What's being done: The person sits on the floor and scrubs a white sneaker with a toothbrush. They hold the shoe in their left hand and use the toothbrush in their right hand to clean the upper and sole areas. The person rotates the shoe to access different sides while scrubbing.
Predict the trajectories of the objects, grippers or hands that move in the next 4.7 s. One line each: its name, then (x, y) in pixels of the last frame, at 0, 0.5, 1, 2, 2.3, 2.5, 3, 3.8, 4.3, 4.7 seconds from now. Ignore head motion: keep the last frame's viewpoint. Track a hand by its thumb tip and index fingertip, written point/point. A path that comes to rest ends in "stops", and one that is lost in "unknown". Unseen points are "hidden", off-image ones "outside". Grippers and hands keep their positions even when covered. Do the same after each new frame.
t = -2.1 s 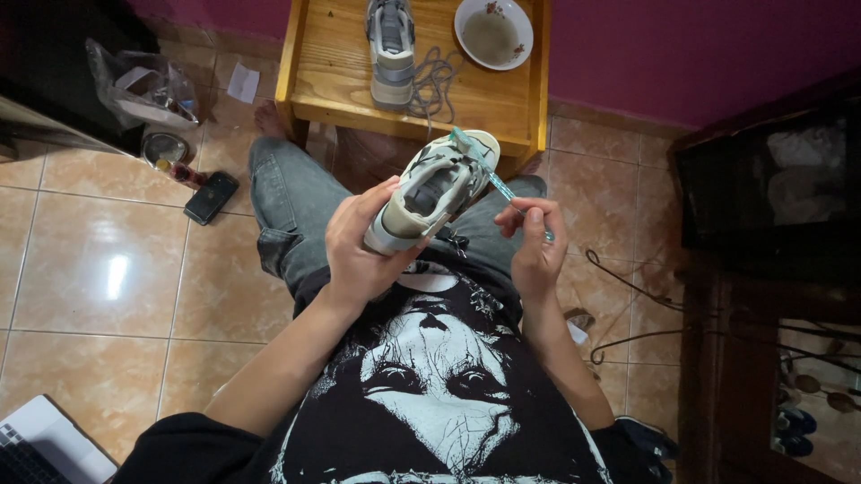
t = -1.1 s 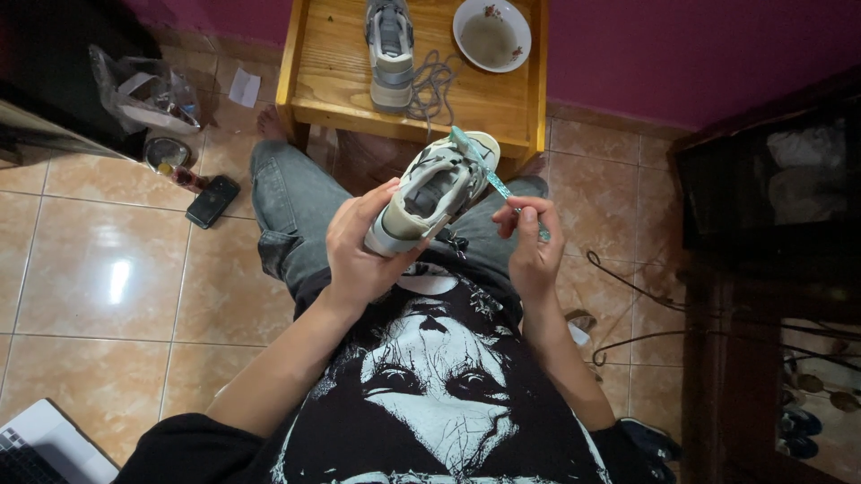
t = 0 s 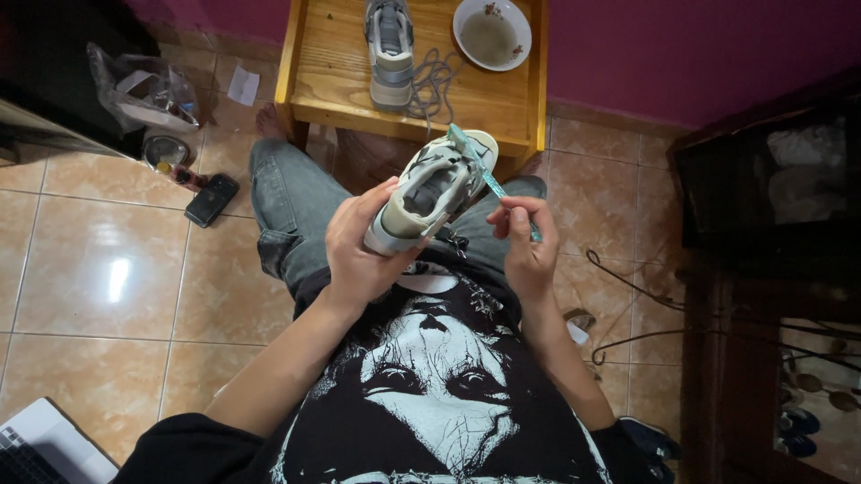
teal toothbrush: (491, 181) (502, 180) (504, 182) (511, 181) (508, 184) (507, 186) (516, 182) (510, 181) stops
right hand: (519, 206)/(502, 201) (536, 208)/(514, 203) (541, 209)/(517, 205) (551, 210)/(523, 208) (556, 209)/(527, 209) (554, 210)/(524, 211) (556, 207)/(528, 208) (546, 204)/(521, 203) stops

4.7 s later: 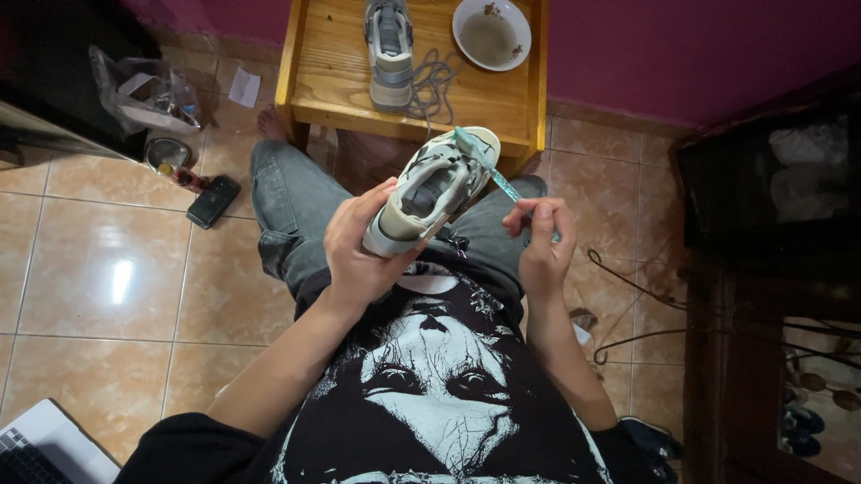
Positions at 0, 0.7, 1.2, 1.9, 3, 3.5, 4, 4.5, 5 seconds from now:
white and gray sneaker: (432, 188) (429, 186) (430, 186) (431, 186) (431, 189) (427, 191) (433, 190) (420, 176) (416, 175)
left hand: (432, 237)/(394, 191) (429, 234)/(389, 190) (428, 235)/(388, 189) (430, 237)/(392, 190) (431, 237)/(393, 191) (432, 234)/(396, 188) (429, 236)/(395, 193) (405, 222)/(364, 183) (382, 211)/(345, 175)
right hand: (547, 203)/(517, 206) (545, 205)/(518, 206) (555, 205)/(524, 207) (555, 204)/(526, 205) (539, 204)/(516, 204) (515, 205)/(498, 206) (527, 206)/(506, 206) (532, 210)/(513, 211) (544, 214)/(520, 215)

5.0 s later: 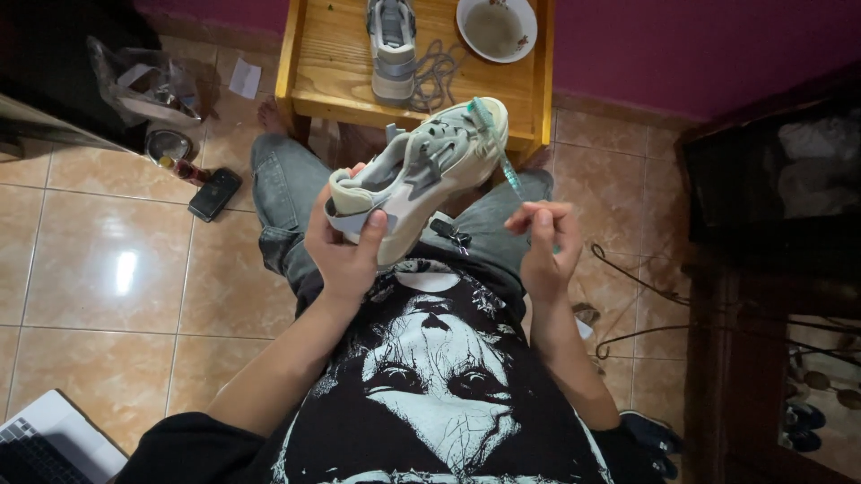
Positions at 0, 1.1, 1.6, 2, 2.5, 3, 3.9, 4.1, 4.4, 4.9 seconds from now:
white and gray sneaker: (417, 172) (399, 164) (396, 161) (395, 156) (397, 157) (404, 162) (416, 175) (410, 169) (397, 148) (420, 68)
teal toothbrush: (510, 172) (491, 182) (491, 182) (499, 192) (491, 182) (535, 166) (488, 193) (473, 179) (452, 157) (484, 84)
left hand: (382, 209)/(345, 173) (345, 195)/(315, 168) (337, 194)/(314, 171) (327, 191)/(311, 169) (330, 192)/(314, 169) (336, 196)/(319, 171) (352, 203)/(336, 177) (349, 192)/(331, 166) (339, 168)/(324, 145) (374, 79)/(361, 64)
right hand: (547, 212)/(523, 213) (549, 222)/(520, 231) (554, 218)/(522, 231) (579, 220)/(541, 232) (565, 217)/(529, 233) (604, 211)/(566, 224) (573, 222)/(537, 242) (552, 206)/(513, 222) (492, 195)/(485, 169) (490, 123)/(478, 122)

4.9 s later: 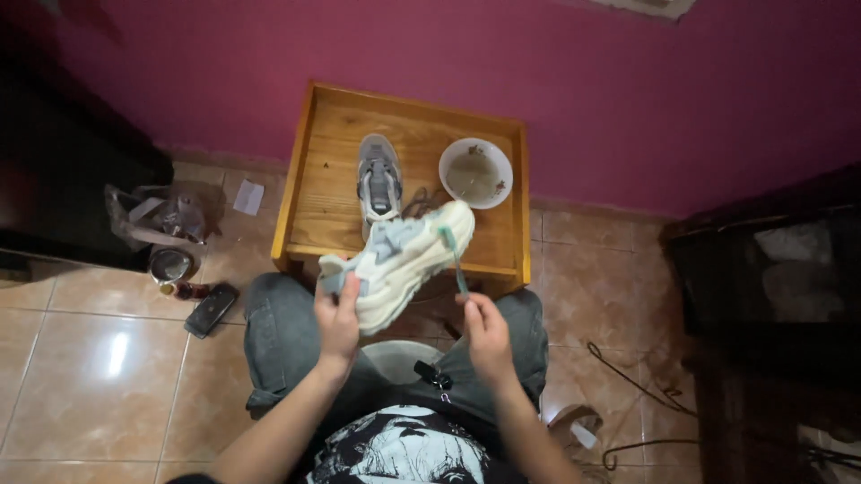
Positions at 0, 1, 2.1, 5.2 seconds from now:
white and gray sneaker: (397, 262) (389, 242) (418, 272) (464, 228)
teal toothbrush: (457, 269) (455, 226) (469, 234) (547, 216)
left hand: (354, 279)/(343, 260) (357, 262)/(327, 229) (378, 315)/(334, 266) unknown
right hand: (464, 307)/(454, 302) (460, 262)/(449, 265) (482, 266)/(476, 272) (528, 197)/(488, 182)

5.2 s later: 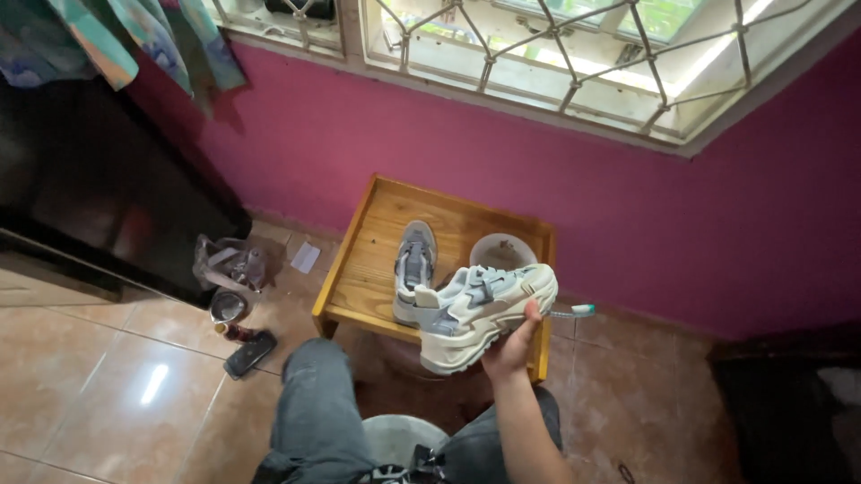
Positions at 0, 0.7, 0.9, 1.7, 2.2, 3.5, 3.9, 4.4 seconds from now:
white and gray sneaker: (482, 312) (445, 338) (438, 351) (467, 412) (422, 361) (384, 360) (374, 395) (328, 449)
teal toothbrush: (557, 313) (528, 347) (529, 355) (553, 440) (503, 404) (471, 351) (418, 399) (412, 428)
right hand: (539, 294)/(509, 275) (496, 333)/(473, 309) (491, 343)/(468, 319) (525, 402)/(491, 380) (467, 362)/(443, 352) (469, 378)/(470, 394) (427, 430)/(435, 449) (409, 460)/(409, 480)

